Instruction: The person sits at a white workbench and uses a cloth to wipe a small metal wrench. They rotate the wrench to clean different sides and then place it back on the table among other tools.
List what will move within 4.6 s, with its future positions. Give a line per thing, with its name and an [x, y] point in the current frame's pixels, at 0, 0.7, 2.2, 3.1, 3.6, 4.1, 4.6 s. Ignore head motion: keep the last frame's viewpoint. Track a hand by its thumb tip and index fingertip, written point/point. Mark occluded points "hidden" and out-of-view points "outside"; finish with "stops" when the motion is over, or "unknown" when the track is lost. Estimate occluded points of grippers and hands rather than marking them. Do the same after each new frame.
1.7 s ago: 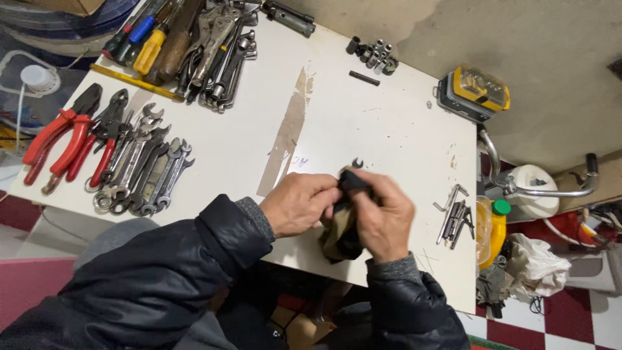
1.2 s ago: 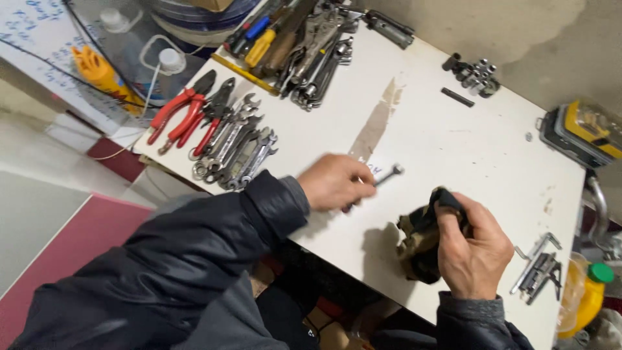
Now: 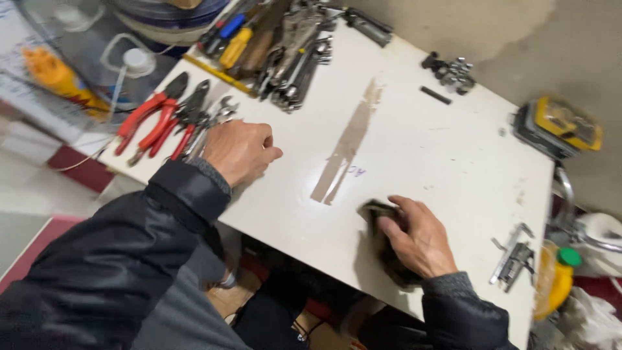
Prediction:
black and khaki cloth: [387, 243] [396, 233] [396, 233] [386, 230] [439, 207] [404, 234] [397, 239]
slim black socket bit: [435, 95] [435, 95] [394, 147] [403, 180] [408, 188] hidden hidden
left hand: [276, 153]/[262, 151] [356, 194]/[350, 196] [389, 180]/[381, 139] [390, 187]/[390, 190] [393, 189]/[393, 204] [392, 195]/[393, 195] [380, 203]/[373, 217]
right hand: [381, 220]/[389, 198] [433, 137]/[441, 127] [411, 152]/[402, 144] [396, 252]/[403, 241] [438, 205]/[451, 198] [426, 196]/[421, 196] [396, 227]/[403, 214]

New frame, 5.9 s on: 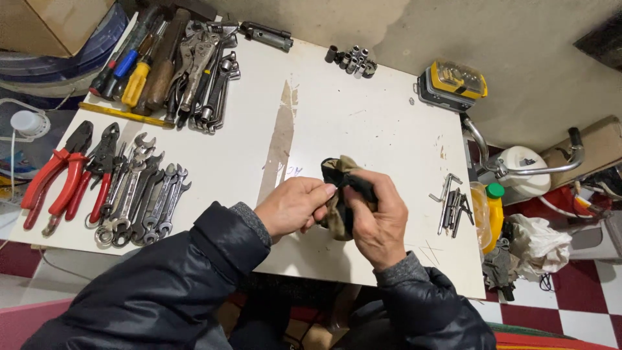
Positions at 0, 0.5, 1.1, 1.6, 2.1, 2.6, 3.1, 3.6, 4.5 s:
black and khaki cloth: [342, 196] [348, 187] [348, 189] [355, 188] [368, 189] [365, 205] [360, 203] stops
slim black socket bit: hidden hidden hidden hidden [347, 181] [352, 192] [345, 198] hidden hidden
left hand: [334, 186]/[328, 210] [335, 187]/[337, 203] [338, 189]/[340, 202] [336, 188]/[339, 205] [334, 190]/[341, 208] [340, 201]/[349, 211] [340, 203]/[348, 206] [339, 200]/[351, 208] [343, 202]/[353, 204]
right hand: [345, 187]/[349, 171] [351, 183]/[354, 167] [348, 186]/[351, 167] [349, 175]/[350, 154] [380, 169]/[380, 156] [382, 167]/[380, 158] [366, 177]/[369, 163] [348, 186]/[350, 169] [372, 177]/[375, 167]

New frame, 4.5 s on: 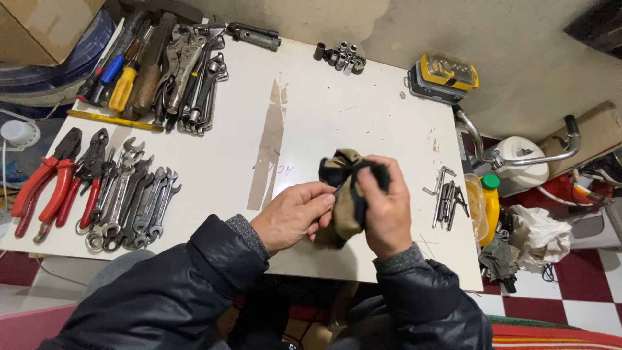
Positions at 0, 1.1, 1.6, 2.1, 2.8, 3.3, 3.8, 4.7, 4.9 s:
black and khaki cloth: [346, 196] [347, 217] [344, 193] [344, 212] [351, 197] [355, 185] [348, 190] [349, 195] [338, 203]
slim black socket bit: hidden hidden hidden hidden [334, 178] [332, 171] [317, 152] [331, 164] [331, 165]
left hand: [332, 197]/[343, 199] [326, 220]/[329, 219] [332, 193]/[343, 206] [322, 212]/[324, 214] [328, 181]/[341, 183] [321, 180]/[328, 174] [310, 162]/[322, 162] [320, 176]/[327, 174] [328, 180]/[334, 184]
right hand: [360, 170]/[362, 161] [335, 184]/[334, 174] [347, 178]/[345, 158] [340, 182]/[338, 175] [355, 183]/[357, 158] [377, 170]/[370, 153] [369, 180]/[365, 161] [384, 176]/[380, 160] [338, 185]/[339, 173]

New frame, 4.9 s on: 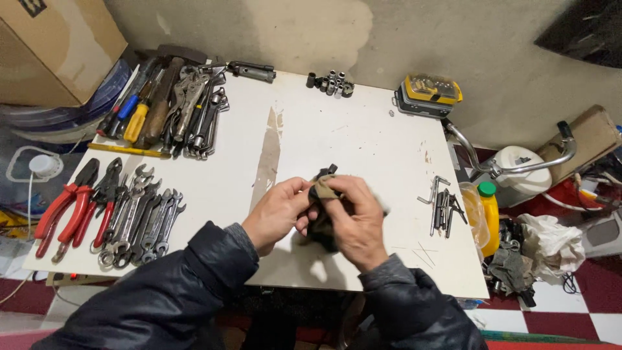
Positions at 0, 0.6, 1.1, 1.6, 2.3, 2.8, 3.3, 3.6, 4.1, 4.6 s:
black and khaki cloth: [326, 209] [320, 184] [337, 179] [326, 181] [329, 210] [329, 234] [328, 224] [332, 239] [329, 235] [332, 185]
slim black socket bit: [319, 176] [322, 179] [323, 181] [324, 187] [325, 197] [324, 204] [329, 206] [328, 209] [324, 208] [322, 179]
left hand: [317, 190]/[324, 194] [314, 194]/[319, 199] [320, 190]/[323, 200] [318, 190]/[318, 198] [320, 197]/[326, 213] [307, 205]/[310, 209] [322, 205]/[321, 221] [320, 207]/[319, 214] [313, 214]/[316, 217] [310, 183]/[321, 201]
right hand: [324, 193]/[324, 181] [319, 185]/[319, 173] [352, 169]/[360, 151] [325, 175]/[332, 174] [331, 172]/[331, 180] [333, 191]/[328, 192] [334, 189]/[329, 175] [337, 192]/[333, 182] [332, 190]/[329, 181] [354, 163]/[342, 163]

